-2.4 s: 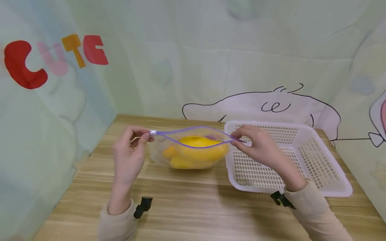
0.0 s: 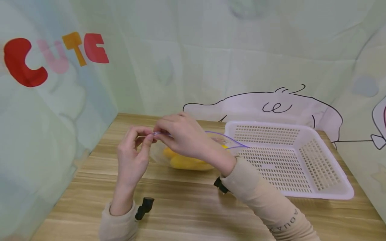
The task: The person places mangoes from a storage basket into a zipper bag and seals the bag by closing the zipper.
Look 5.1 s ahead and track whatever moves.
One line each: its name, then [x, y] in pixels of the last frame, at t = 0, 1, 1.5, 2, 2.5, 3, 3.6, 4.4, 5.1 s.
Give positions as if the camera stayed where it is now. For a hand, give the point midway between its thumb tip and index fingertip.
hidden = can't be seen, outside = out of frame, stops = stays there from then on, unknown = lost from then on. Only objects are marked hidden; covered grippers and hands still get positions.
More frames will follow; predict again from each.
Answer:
right hand: [149, 136] [151, 136] [152, 137] [156, 136] [158, 135] [161, 136] [164, 137] [168, 139] [171, 139]

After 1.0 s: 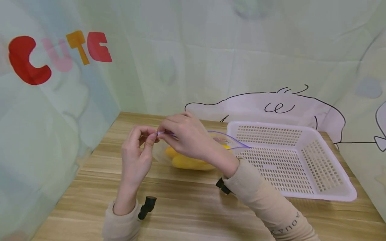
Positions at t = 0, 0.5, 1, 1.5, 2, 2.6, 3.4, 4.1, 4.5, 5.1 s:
right hand: [153, 135] [154, 136] [158, 135] [160, 135] [163, 135] [166, 136] [170, 138] [173, 138] [174, 138] [177, 138]

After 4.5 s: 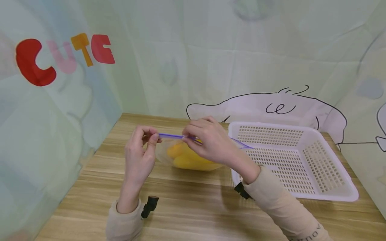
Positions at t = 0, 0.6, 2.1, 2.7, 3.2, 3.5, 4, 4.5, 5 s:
right hand: [176, 138] [180, 138] [189, 140] [191, 140] [195, 141] [196, 141] [200, 142] [202, 143] [205, 144]

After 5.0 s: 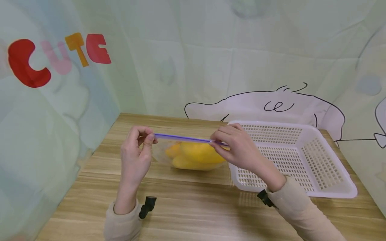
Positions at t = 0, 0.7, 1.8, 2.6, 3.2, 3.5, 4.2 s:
right hand: [204, 143] [207, 144] [213, 144] [215, 145] [220, 145] [222, 145] [226, 146]

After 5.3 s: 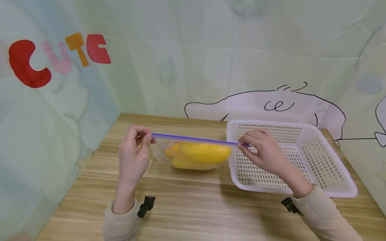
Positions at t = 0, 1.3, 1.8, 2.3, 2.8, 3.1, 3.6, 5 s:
clear printed zipper bag of mangoes: [194, 151] [194, 151] [194, 151] [193, 150] [192, 148] [189, 149] [187, 155] [183, 181]
left hand: [145, 133] [144, 133] [144, 133] [145, 130] [145, 130] [141, 133] [131, 152] [140, 213]
right hand: [231, 147] [236, 147] [236, 147] [235, 144] [231, 141] [228, 142] [223, 152] [205, 196]

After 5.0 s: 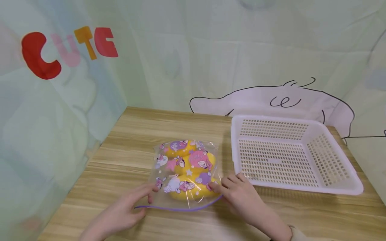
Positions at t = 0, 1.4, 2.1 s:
clear printed zipper bag of mangoes: [186, 174] [188, 155] [187, 151]
left hand: [145, 203] [159, 174] [163, 173]
right hand: [207, 189] [203, 173] [200, 171]

